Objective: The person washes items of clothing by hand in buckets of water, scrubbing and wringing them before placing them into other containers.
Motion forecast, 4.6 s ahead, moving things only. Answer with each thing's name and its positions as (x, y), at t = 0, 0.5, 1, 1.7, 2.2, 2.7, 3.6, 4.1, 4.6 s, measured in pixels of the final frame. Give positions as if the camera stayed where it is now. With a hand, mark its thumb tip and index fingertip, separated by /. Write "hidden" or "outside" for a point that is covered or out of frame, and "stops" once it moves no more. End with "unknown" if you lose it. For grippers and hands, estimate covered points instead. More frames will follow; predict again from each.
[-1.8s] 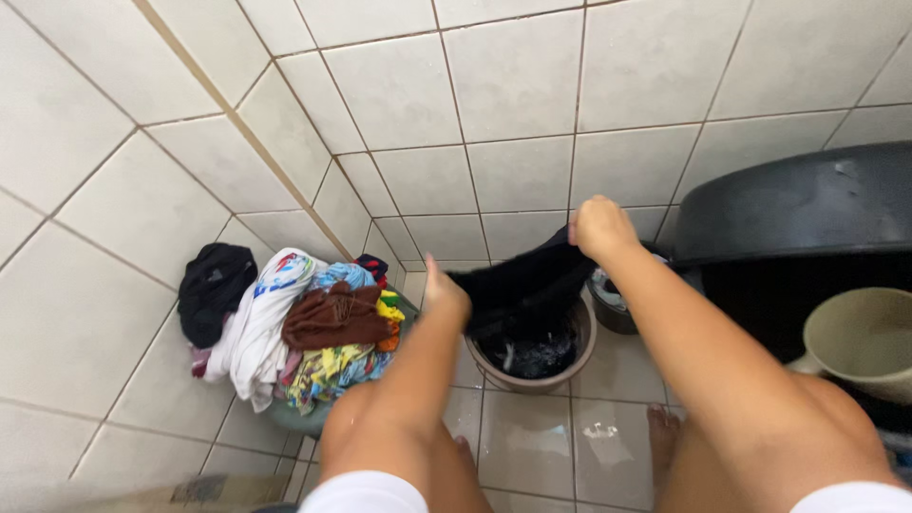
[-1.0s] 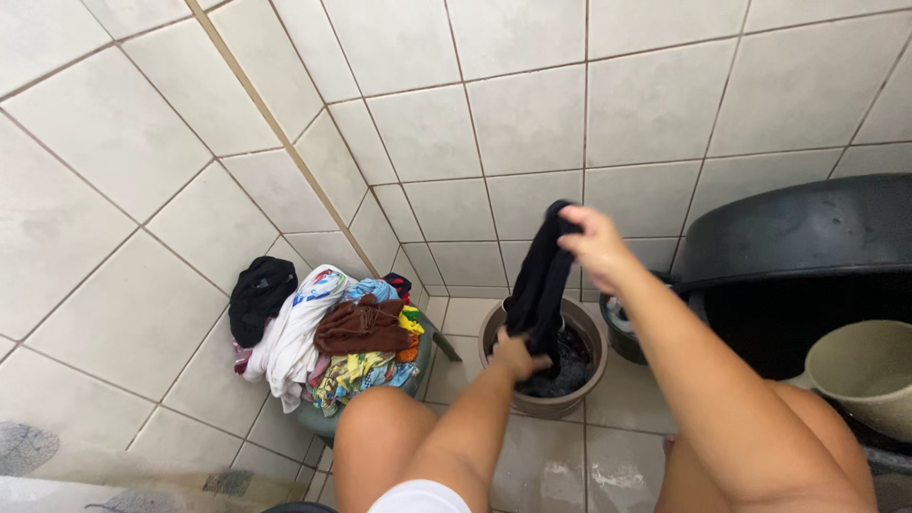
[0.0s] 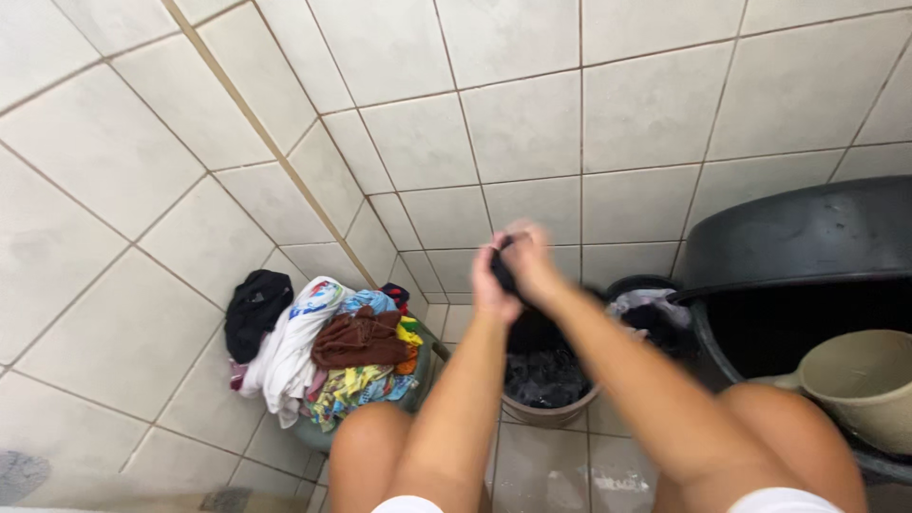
navy garment with white trim: (524, 306) (526, 305) (529, 289) (504, 304) (519, 269) (521, 263) (520, 250) (550, 308) (508, 279)
left hand: (473, 245)/(492, 236) (527, 287)/(502, 229) (549, 292)/(546, 265) (472, 280)/(510, 221) (527, 253)/(527, 259) (525, 254)/(496, 228) (510, 238)/(504, 227) (547, 324)/(542, 326) (483, 246)/(435, 241)
right hand: (506, 239)/(504, 232) (508, 232)/(519, 241) (572, 278)/(543, 310) (537, 319)/(500, 329) (520, 281)/(526, 275) (540, 328)/(510, 281) (549, 230)/(552, 223) (494, 362)/(487, 353) (536, 269)/(522, 285)

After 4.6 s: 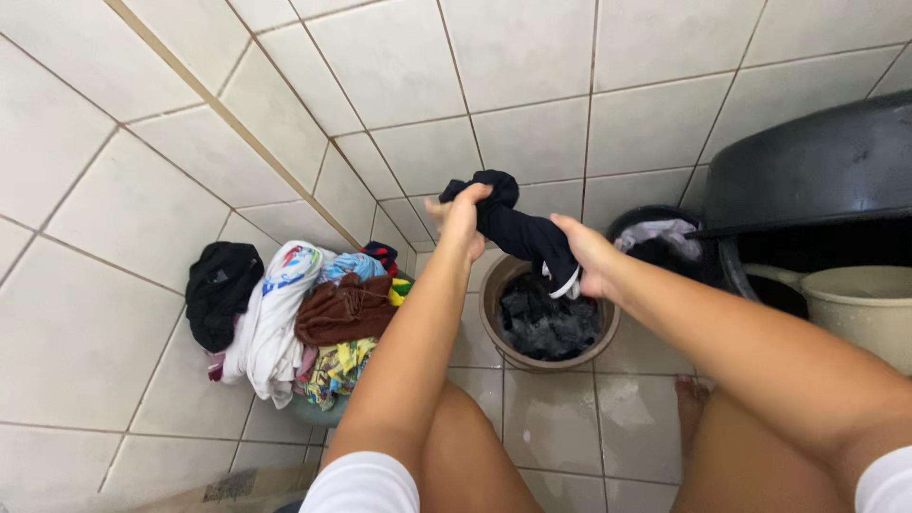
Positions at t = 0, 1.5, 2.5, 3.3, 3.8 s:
navy garment with white trim: (520, 232) (549, 198) (605, 234) (298, 283) outside
left hand: (489, 197)/(430, 194) (538, 185)/(533, 204) (596, 275)/(584, 263) (325, 330)/(295, 284) outside
right hand: (552, 217)/(537, 237) (518, 254)/(509, 229) (532, 323)/(525, 312) (414, 309)/(402, 276) outside

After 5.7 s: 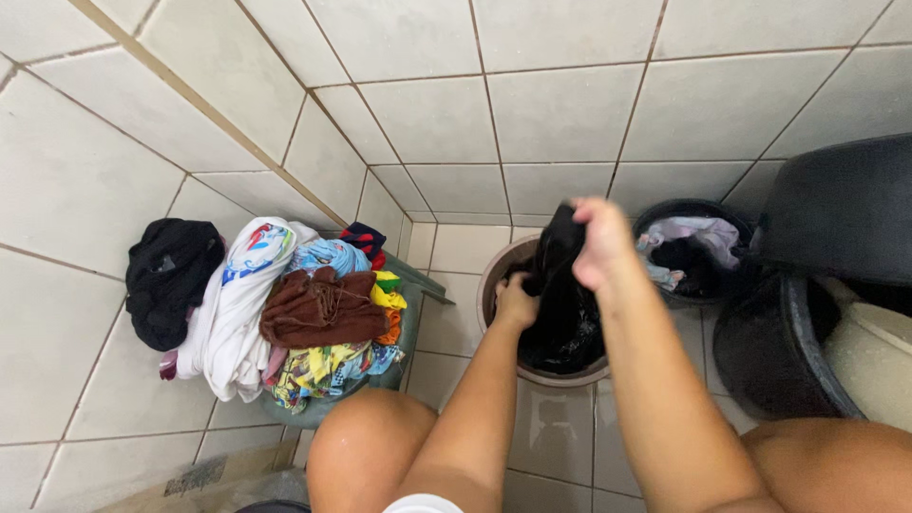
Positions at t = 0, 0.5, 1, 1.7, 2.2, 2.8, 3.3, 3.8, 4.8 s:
black garment with red stripe: (559, 285) (551, 319) (553, 324) (576, 301) (558, 288) (584, 211) (589, 295) (554, 207) (550, 265)
left hand: (538, 295)/(526, 274) (536, 308)/(524, 271) (517, 320)/(521, 319) (416, 309)/(410, 291) (445, 166)/(504, 137) (556, 244)/(540, 189) (625, 330)/(674, 246) (506, 145)/(529, 160) (598, 256)/(584, 255)
right hand: (579, 213)/(569, 209) (568, 313)/(566, 290) (578, 290)/(572, 264) (698, 270)/(723, 237) (476, 202)/(538, 158) (726, 144)/(690, 134) (586, 248)/(535, 238) (571, 188)/(591, 170) (520, 329)/(499, 313)

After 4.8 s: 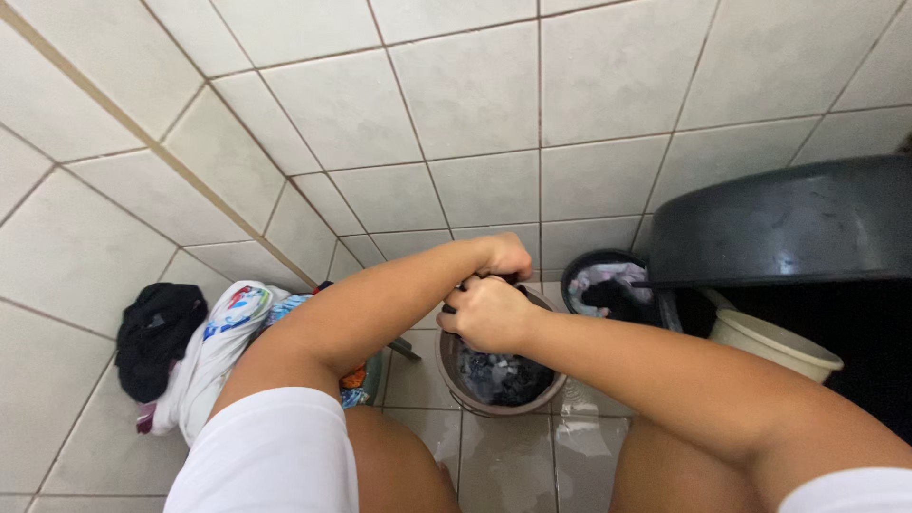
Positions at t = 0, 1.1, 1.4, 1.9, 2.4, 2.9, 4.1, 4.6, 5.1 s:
black garment with red stripe: (484, 285) outside outside outside outside hidden hidden hidden hidden
black garment with white stripes: hidden hidden hidden hidden (498, 354) (507, 339) (510, 348) (484, 306) (500, 348)
left hand: (523, 279)/(514, 280) (86, 501)/outside outside outside (428, 285)/(389, 239) (475, 332)/(467, 310) (505, 355)/(502, 362) (443, 251)/(452, 254) (503, 405)/(492, 377)
right hand: (462, 331)/(446, 321) (258, 507)/(238, 489) outside outside (504, 285)/(503, 292) (502, 370)/(506, 372) (533, 347)/(535, 332) (509, 301)/(513, 291) (515, 371)/(511, 370)

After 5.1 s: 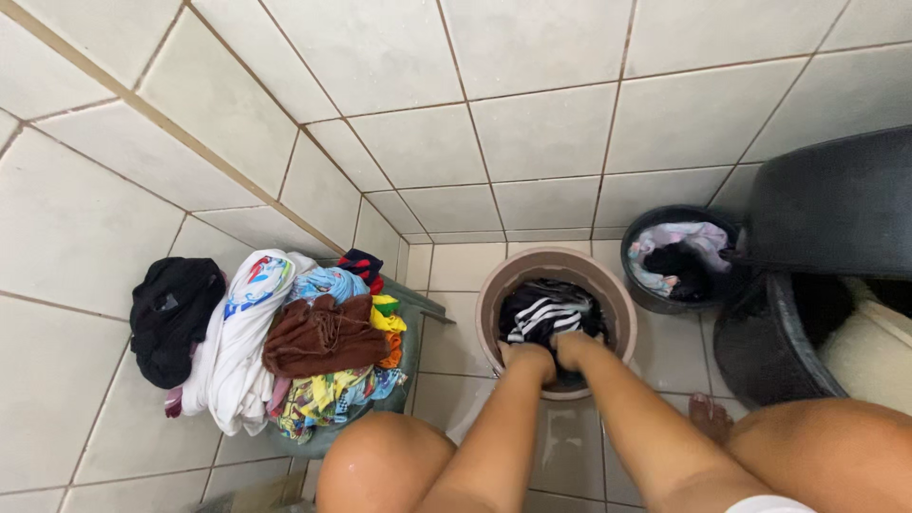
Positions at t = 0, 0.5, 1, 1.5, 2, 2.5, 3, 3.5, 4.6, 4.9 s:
black garment with white stripes: (547, 316) (586, 221) (605, 290) (547, 238) (585, 282) (547, 237) outside outside hidden hidden
large black garment: hidden (566, 384) (566, 384) (566, 384) (566, 384) (566, 384) (566, 384) hidden (561, 316) (548, 318)
left hand: (552, 381)/(538, 347) (553, 270)/(544, 246) (614, 317)/(683, 240) (520, 181)/(552, 198) (625, 257)/(606, 254) (560, 184)/(551, 189) outside outside (539, 304)/(525, 292) (505, 291)/(506, 277)
right hand: (564, 342)/(558, 339) (688, 174)/(681, 147) (603, 256)/(553, 246) (541, 234)/(553, 209) (552, 359)/(541, 345) (512, 310)/(494, 298) outside outside (553, 352)/(551, 327) (571, 281)/(574, 287)

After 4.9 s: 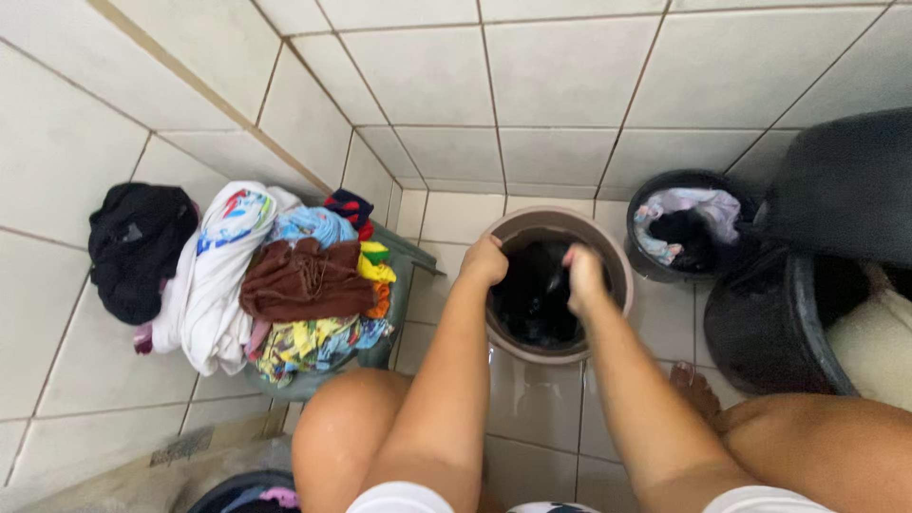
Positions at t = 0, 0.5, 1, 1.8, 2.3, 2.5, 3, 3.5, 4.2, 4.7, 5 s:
large black garment: (539, 292) (564, 239) (541, 277) (566, 241) (730, 228) (677, 283) (656, 278) (546, 208) (575, 176) (609, 256) (668, 345)
left hand: (494, 258)/(497, 244) (518, 284)/(514, 239) (509, 293)/(498, 252) (556, 303)/(518, 209) (511, 161)/(499, 127) (568, 139)/(551, 61) (580, 196)/(602, 180) (528, 134)/(560, 146) (488, 146)/(520, 151) (529, 244)/(527, 193) (527, 337)/(510, 284)
right hand: (566, 254)/(568, 261) (613, 174)/(605, 172) (529, 309)/(527, 295) (572, 200)/(569, 157) (856, 269)/(828, 168) (670, 257)/(647, 252) (642, 214)/(587, 189) (561, 159)/(545, 159) (652, 141)/(644, 149) (657, 100)/(608, 114) (620, 126)/(600, 125)

